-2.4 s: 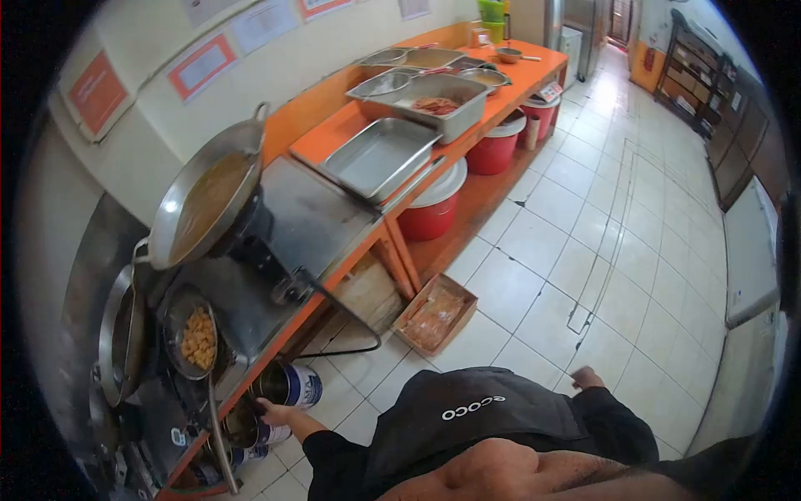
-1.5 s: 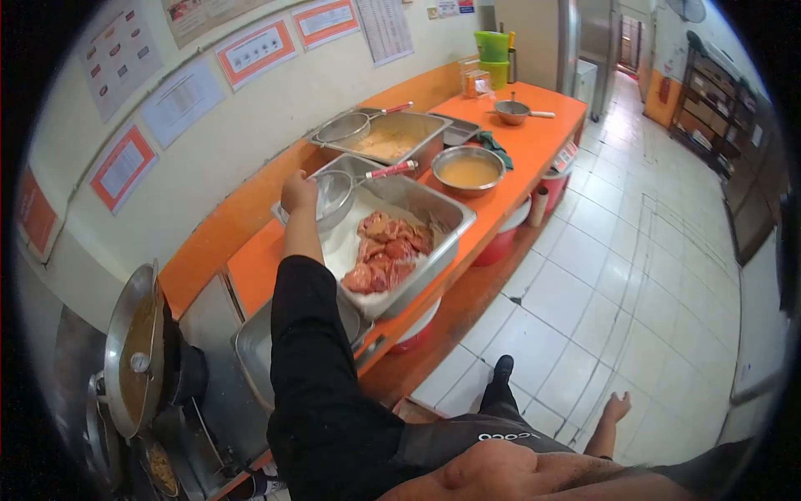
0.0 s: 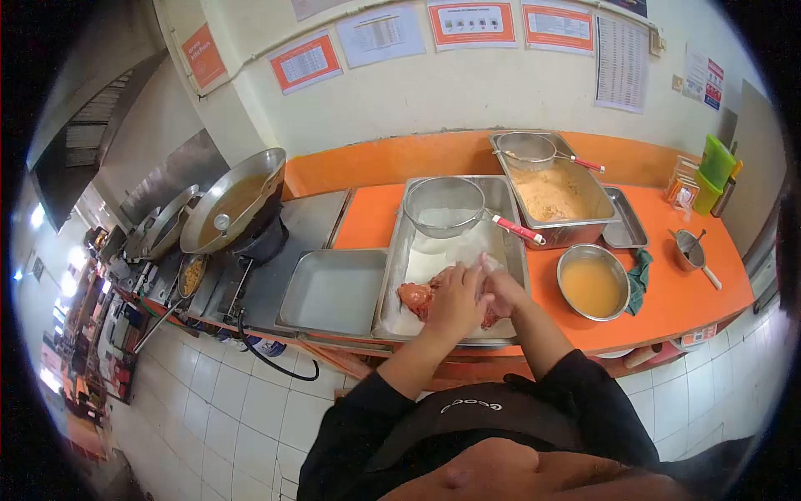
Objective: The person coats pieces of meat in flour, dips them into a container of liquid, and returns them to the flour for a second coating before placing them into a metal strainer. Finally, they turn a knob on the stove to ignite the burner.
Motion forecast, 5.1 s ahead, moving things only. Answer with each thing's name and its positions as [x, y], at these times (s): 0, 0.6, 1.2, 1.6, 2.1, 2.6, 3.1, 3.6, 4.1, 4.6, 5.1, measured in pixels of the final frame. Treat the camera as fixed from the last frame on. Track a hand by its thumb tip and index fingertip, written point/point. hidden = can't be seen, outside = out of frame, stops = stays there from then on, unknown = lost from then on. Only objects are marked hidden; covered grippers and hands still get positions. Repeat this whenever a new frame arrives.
chicken piece: [417, 298] [417, 298] [417, 298] [417, 298] [417, 298] [427, 288] [436, 279] [405, 263] stops
left hand: [483, 292]/[481, 271] [489, 311]/[488, 305] [399, 312]/[382, 296] [401, 313]/[383, 294] [405, 315]/[385, 296] [384, 295]/[380, 288] [383, 294]/[383, 289] stops
right hand: [476, 260]/[464, 264] [496, 246]/[479, 248] [461, 217]/[456, 225] [414, 264]/[414, 275] [442, 294]/[439, 292] [435, 314]/[430, 303] [433, 264]/[432, 253] [433, 330]/[424, 328] [439, 315]/[427, 313] [436, 350]/[422, 350] [430, 326]/[424, 318]

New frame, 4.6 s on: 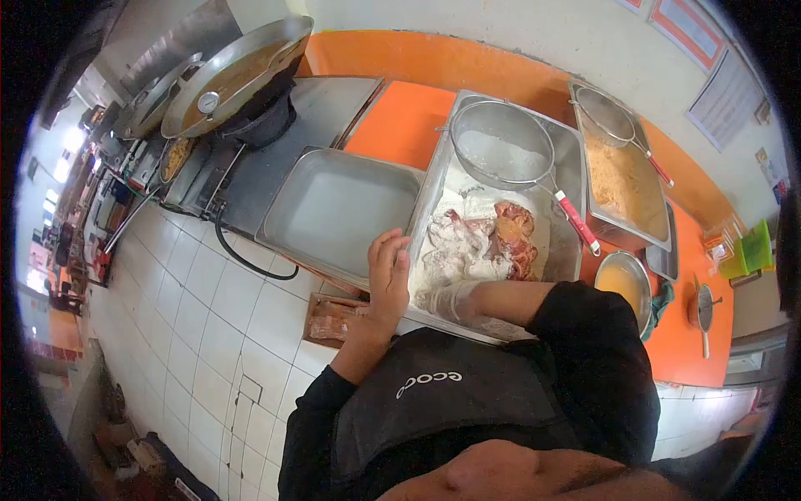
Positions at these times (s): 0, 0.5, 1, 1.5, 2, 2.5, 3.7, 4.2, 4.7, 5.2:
chicken piece: [456, 232] [456, 232] [447, 237] [454, 246] [464, 238] [464, 238] [441, 237] [443, 276] [439, 250] [436, 268]
right hand: [441, 317]/[425, 310] [440, 282]/[436, 268] [439, 270]/[435, 246] [442, 235]/[450, 227] [442, 303]/[443, 289] [437, 301]/[429, 297] [439, 253]/[432, 237] [452, 298]/[446, 292] [451, 263]/[445, 245] [435, 298]/[437, 280]

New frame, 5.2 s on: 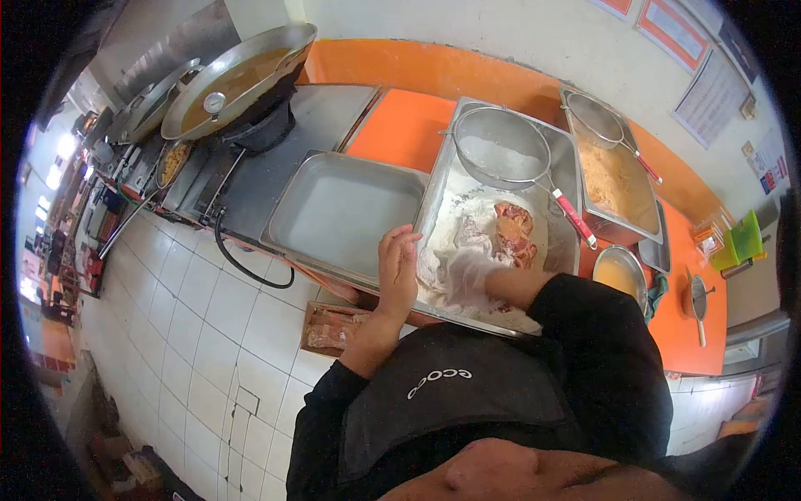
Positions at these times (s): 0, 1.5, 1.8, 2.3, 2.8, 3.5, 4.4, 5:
chicken piece: [443, 266] [445, 250] [441, 243] [481, 163] [495, 151] stops
chicken piece: hidden hidden hidden [472, 222] [474, 231] [452, 275] [454, 251] [447, 271]
right hand: [443, 295]/[444, 278] [430, 271]/[420, 259] [452, 234]/[455, 229] [498, 150]/[504, 149] [473, 246]/[475, 236] [469, 252]/[475, 241] [452, 250]/[456, 250] [466, 257]/[467, 250]

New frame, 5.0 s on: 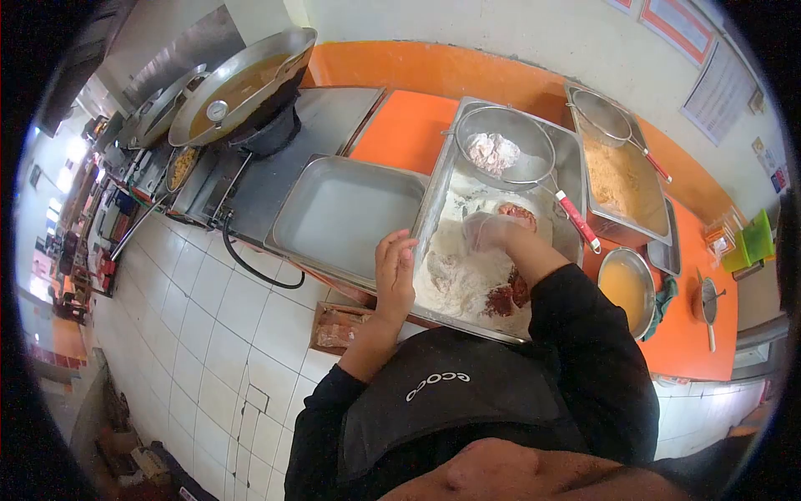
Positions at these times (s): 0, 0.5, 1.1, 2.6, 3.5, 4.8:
chicken piece: [448, 274] [449, 259] [462, 237] [495, 151] [495, 151] hidden
chicken piece: hidden hidden hidden [464, 246] [444, 241] [492, 154]
right hand: [467, 260]/[469, 253] [452, 258]/[452, 246] [456, 240]/[458, 235] [474, 255]/[466, 241] [462, 248]/[447, 236] [460, 270]/[462, 264]

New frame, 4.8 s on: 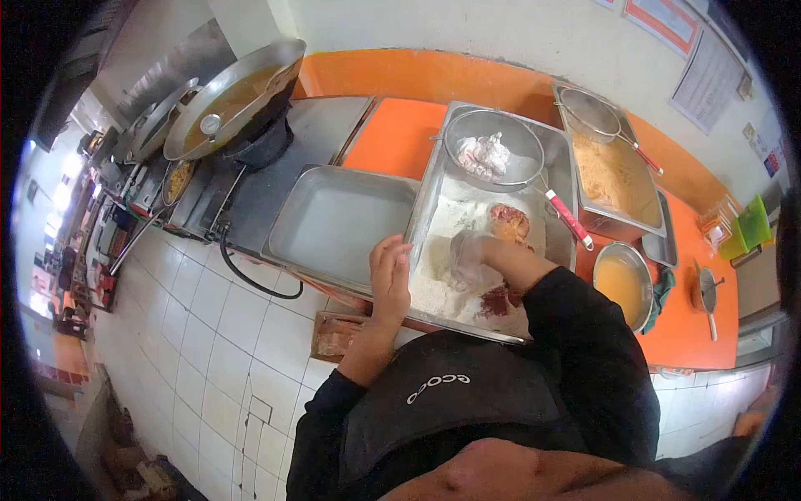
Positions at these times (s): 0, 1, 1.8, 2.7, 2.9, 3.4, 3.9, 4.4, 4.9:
chicken piece: [496, 302] [488, 302] [444, 257] [434, 258] [442, 261] [435, 248] [446, 228] [443, 207] [437, 229]
right hand: [454, 272]/[457, 266] [490, 296]/[490, 286] [460, 282]/[440, 277] [443, 273]/[433, 263] [439, 277]/[435, 266] [435, 262]/[438, 256] [455, 245]/[459, 239] [472, 228]/[471, 218] [433, 302]/[429, 299]

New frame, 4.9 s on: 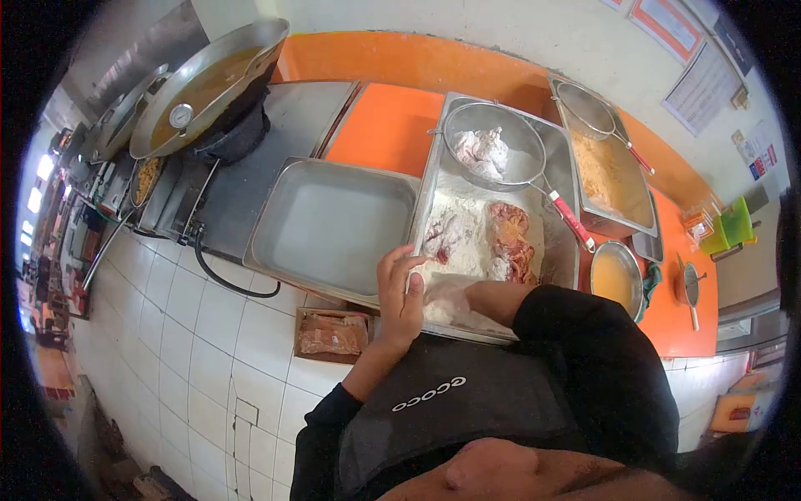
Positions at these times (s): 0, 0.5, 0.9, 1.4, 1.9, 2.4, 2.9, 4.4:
chicken piece: [451, 238] [445, 241] [463, 237] [455, 284] [455, 267] [455, 268] [471, 268] [471, 268]
right hand: [432, 304]/[426, 301] [442, 244]/[444, 240] [459, 236]/[461, 226] [472, 289]/[467, 282] [472, 262]/[475, 254] [455, 260]/[462, 250] [461, 288]/[465, 280] [471, 231]/[479, 224]

